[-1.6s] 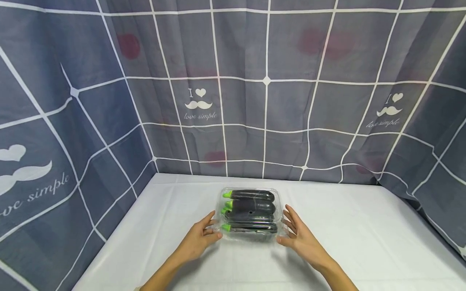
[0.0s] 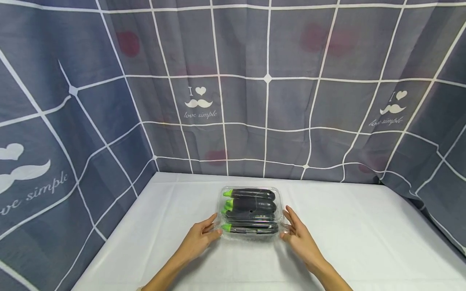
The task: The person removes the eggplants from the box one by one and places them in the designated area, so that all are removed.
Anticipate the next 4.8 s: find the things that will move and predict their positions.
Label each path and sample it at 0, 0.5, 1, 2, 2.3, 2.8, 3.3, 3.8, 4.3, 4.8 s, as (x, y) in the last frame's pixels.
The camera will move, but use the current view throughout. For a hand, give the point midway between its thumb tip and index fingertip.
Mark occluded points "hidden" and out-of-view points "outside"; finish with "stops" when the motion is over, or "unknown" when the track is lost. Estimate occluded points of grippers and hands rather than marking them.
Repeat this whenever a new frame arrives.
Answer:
right hand: (283, 221) (284, 220) (284, 220) (283, 219) (284, 218) (286, 216) (292, 221) (291, 220) (293, 217) (294, 209)

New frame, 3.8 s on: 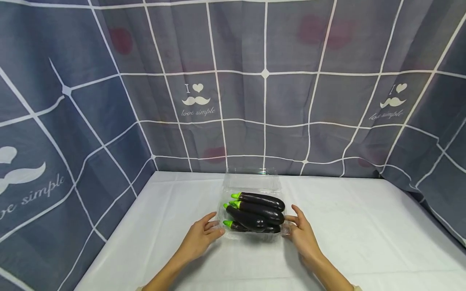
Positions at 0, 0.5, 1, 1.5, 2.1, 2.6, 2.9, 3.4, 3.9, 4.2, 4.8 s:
dark purple eggplant: (261, 200) (261, 200) (261, 200) (261, 200) (261, 200) (259, 193) (258, 192) (257, 190) stops
left hand: (218, 222) (218, 221) (219, 221) (220, 218) (224, 216) stops
right hand: (291, 216) (294, 214) (295, 206) (293, 198) (271, 186) (257, 190) (257, 192) stops

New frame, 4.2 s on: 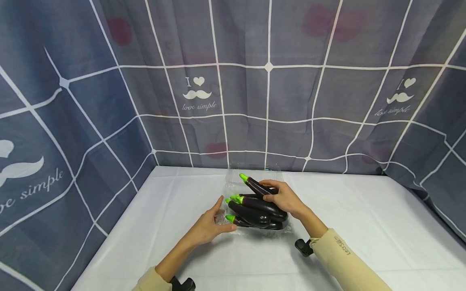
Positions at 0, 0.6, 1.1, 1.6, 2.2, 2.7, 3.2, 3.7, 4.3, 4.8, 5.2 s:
dark purple eggplant: (261, 190) (262, 188) (273, 177) (286, 183) (298, 193) (301, 206) (299, 214) (300, 220) (299, 220) (292, 224) (292, 224)
right hand: (260, 192) (261, 190) (270, 175) (281, 177) (295, 187) (299, 199) (295, 210) (293, 216) (293, 215) (296, 215) (297, 215)

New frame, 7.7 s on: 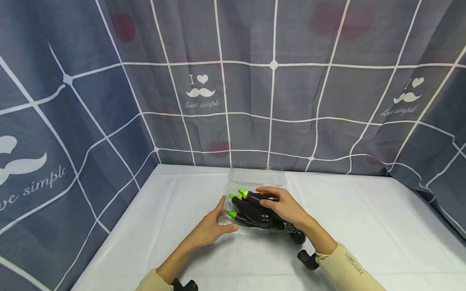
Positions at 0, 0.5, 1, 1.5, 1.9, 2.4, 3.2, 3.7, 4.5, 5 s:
dark purple eggplant: (265, 201) (266, 201) (266, 202) (271, 197) (278, 194) (287, 196) (313, 210) (316, 218) (316, 223) (314, 223)
right hand: (256, 198) (259, 201) (258, 201) (266, 194) (272, 191) (283, 193) (308, 201) (310, 211) (308, 215) (309, 215)

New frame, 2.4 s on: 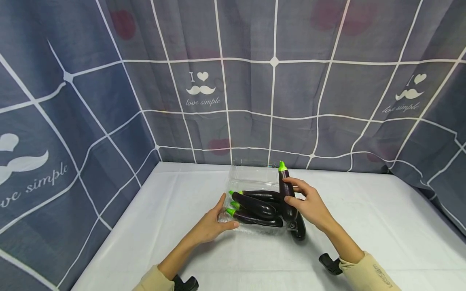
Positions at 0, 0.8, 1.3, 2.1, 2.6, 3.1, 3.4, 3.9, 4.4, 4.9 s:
dark purple eggplant: (287, 193) (314, 208) (316, 216) (317, 220) (315, 221) (316, 221) (316, 221) (314, 225) stops
right hand: (284, 190) (309, 199) (310, 209) (309, 213) (309, 213) (309, 215) (309, 214) (312, 201) (283, 193) (249, 195)

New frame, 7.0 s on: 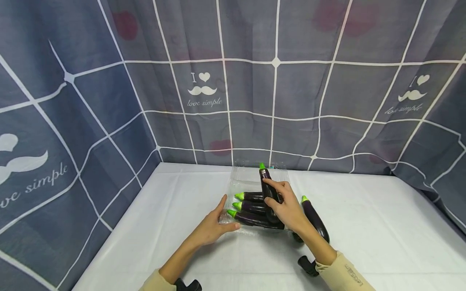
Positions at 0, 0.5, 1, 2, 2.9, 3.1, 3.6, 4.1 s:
dark purple eggplant: (269, 192) (281, 198) (291, 202) (337, 219) (327, 223) stops
right hand: (264, 190) (275, 190) (286, 195) (334, 209) (325, 214) (327, 218) stops

